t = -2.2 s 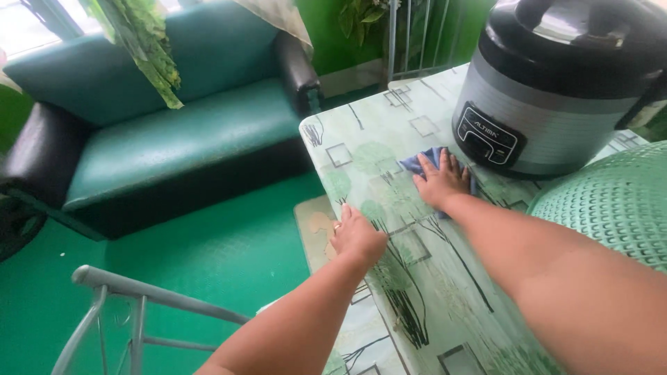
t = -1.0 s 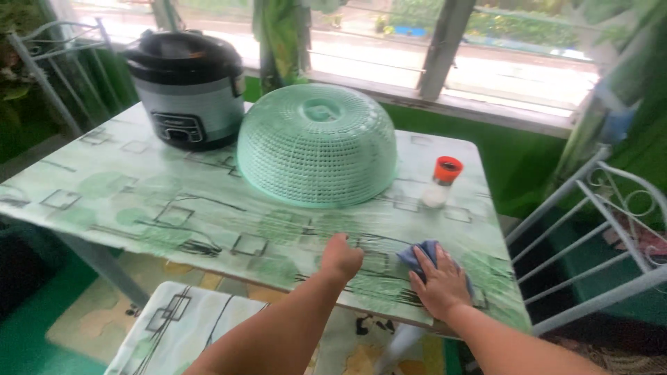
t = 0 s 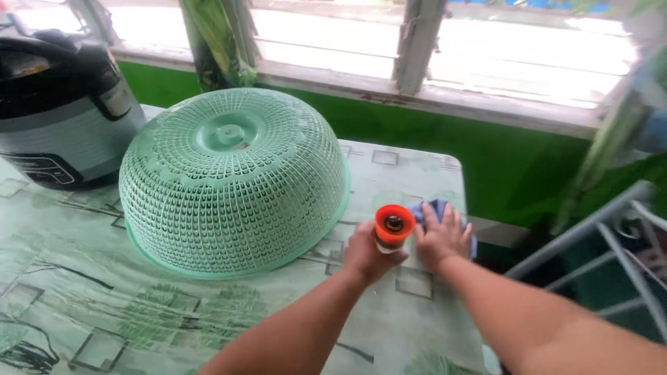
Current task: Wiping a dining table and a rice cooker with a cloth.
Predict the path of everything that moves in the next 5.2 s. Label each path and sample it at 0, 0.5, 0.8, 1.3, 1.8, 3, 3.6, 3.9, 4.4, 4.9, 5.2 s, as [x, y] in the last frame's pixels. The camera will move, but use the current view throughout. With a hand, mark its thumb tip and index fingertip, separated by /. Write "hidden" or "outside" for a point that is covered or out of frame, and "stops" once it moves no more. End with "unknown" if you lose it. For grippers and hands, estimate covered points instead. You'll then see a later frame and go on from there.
blue cloth: [438, 217] [378, 161] [393, 193] [368, 304] outside outside stops
salt grinder with orange top: [392, 231] [335, 213] [347, 199] [366, 210] [359, 256] stops
gray metal chair with patterned seat: [599, 266] [599, 266] [599, 266] [599, 266] [599, 266] [599, 266] [599, 266] [599, 266] [599, 266] [503, 325] [525, 330]
left hand: [405, 256]/[390, 228] [353, 234]/[344, 215] [367, 220]/[357, 210] [388, 229]/[373, 215] [324, 269]/[289, 242] [248, 373]/[244, 361] outside/[408, 371] outside outside/[666, 368] outside/[652, 333] outside/[663, 347]
right hand: [415, 226]/[427, 203] [368, 176]/[373, 156] [361, 216]/[353, 194] [340, 339]/[347, 290] outside/[278, 333] [275, 308]/[274, 277] [391, 298]/[379, 280] [498, 294]/[474, 279] [628, 286]/[594, 276] outside/[648, 274] outside/[661, 270]

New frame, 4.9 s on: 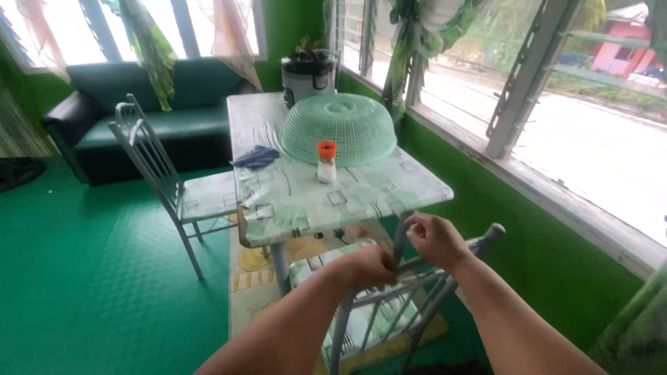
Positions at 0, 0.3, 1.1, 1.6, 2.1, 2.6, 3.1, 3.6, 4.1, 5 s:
gray metal chair with patterned seat: [182, 193] [182, 193] [182, 193] [182, 193] [182, 193] [182, 193] [182, 193] [182, 193] [182, 193] [168, 185]
gray metal chair with patterned seat: [386, 307] [389, 309] [383, 258] [362, 227] [358, 214] [358, 217] [379, 221] [372, 234] stops
left hand: [395, 283]/[394, 278] [391, 287]/[388, 285] [357, 221]/[347, 224] [348, 191]/[348, 192] [343, 187]/[343, 188] [335, 198]/[335, 197] [357, 220]/[355, 219] [345, 184]/[335, 192] [244, 173]/[242, 171] [95, 132]/[100, 128]
right hand: [408, 234]/[404, 226] [417, 233]/[416, 233] [370, 187]/[384, 195] [356, 157]/[366, 166] [350, 157]/[361, 168] [348, 170]/[359, 181] [356, 175]/[369, 177] [329, 165]/[337, 166] [242, 164]/[244, 148] [122, 128]/[128, 112]

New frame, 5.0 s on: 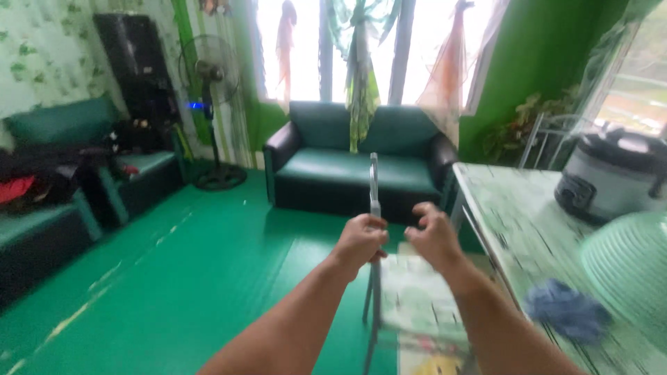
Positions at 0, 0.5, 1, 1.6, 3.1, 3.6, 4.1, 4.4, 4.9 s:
blue cloth: [566, 309] [566, 309] [566, 309] [566, 309] [566, 309] outside [580, 328] [532, 229] [601, 157]
gray metal chair with patterned seat: [386, 276] [383, 255] [387, 260] [397, 262] [473, 288] [506, 331] hidden hidden hidden
left hand: [389, 236]/[388, 226] [361, 184]/[365, 182] [380, 182]/[386, 182] [395, 177]/[387, 171] [476, 191]/[479, 196] [479, 181]/[481, 188] [490, 174]/[491, 180] [498, 168]/[499, 174] [541, 155]/[544, 160]
right hand: [410, 229]/[420, 206] [369, 185]/[378, 172] [368, 186]/[379, 174] [386, 186]/[391, 182] [516, 234]/[514, 239] [587, 341]/[652, 372] [554, 309]/[591, 319] [515, 221]/[537, 222] [589, 152]/[595, 142]

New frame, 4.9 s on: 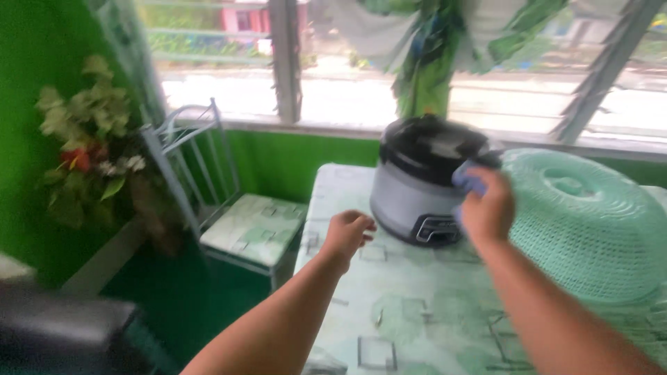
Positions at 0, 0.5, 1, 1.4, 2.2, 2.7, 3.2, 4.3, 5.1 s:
blue cloth: [469, 185] [481, 152] [476, 145] [447, 149] [547, 316] [391, 291] [474, 296] [381, 261] [338, 189]
left hand: [367, 221]/[373, 223] [444, 151]/[448, 136] [451, 141]/[452, 144] [362, 162]/[372, 157] [345, 242]/[353, 245] [268, 250]/[274, 249] [260, 281]/[270, 277] [267, 249]/[278, 246] [273, 254]/[284, 251]
right hand: [475, 192]/[468, 174] [481, 146]/[471, 138] [475, 144]/[473, 136] [436, 143]/[429, 139] [535, 296]/[551, 286] [385, 294]/[388, 271] [469, 303]/[480, 287] [372, 273]/[386, 252] [332, 200]/[337, 186]

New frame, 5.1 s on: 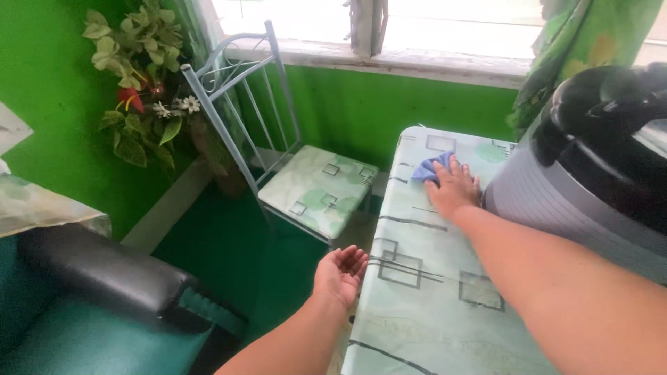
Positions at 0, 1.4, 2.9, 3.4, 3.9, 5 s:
blue cloth: [436, 169] outside [353, 246] [309, 155] [274, 91] [269, 80]
gray metal chair with patterned seat: [287, 167] [287, 167] [287, 167] [287, 167] [272, 145] [271, 174]
left hand: [339, 250]/[352, 249] outside [159, 230]/[163, 231] [165, 139]/[171, 144] [206, 82]/[205, 89] [233, 87]/[235, 84]
right hand: [425, 184]/[434, 162] outside [361, 251]/[360, 235] [302, 145]/[304, 149] [270, 80]/[268, 86] [262, 83]/[258, 89]

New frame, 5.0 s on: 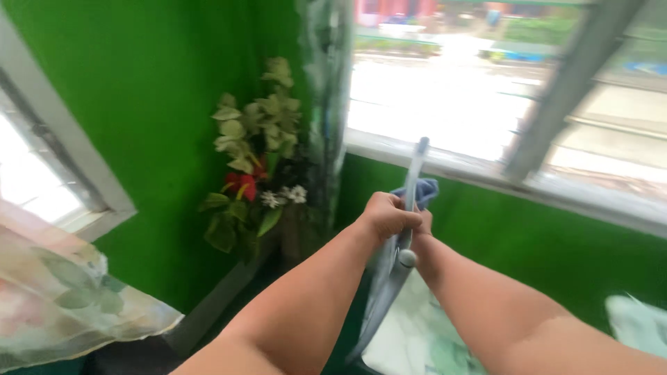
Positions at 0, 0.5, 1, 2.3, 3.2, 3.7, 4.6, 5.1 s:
blue cloth: [419, 194] [488, 236] [606, 344] outside outside outside hidden hidden
gray metal chair with patterned seat: [396, 297] [449, 370] outside outside outside stops
left hand: [421, 221]/[417, 214] [536, 319]/[523, 319] outside outside outside unknown
right hand: [411, 196]/[401, 199] [528, 271]/[517, 278] [584, 366]/outside outside outside outside unknown

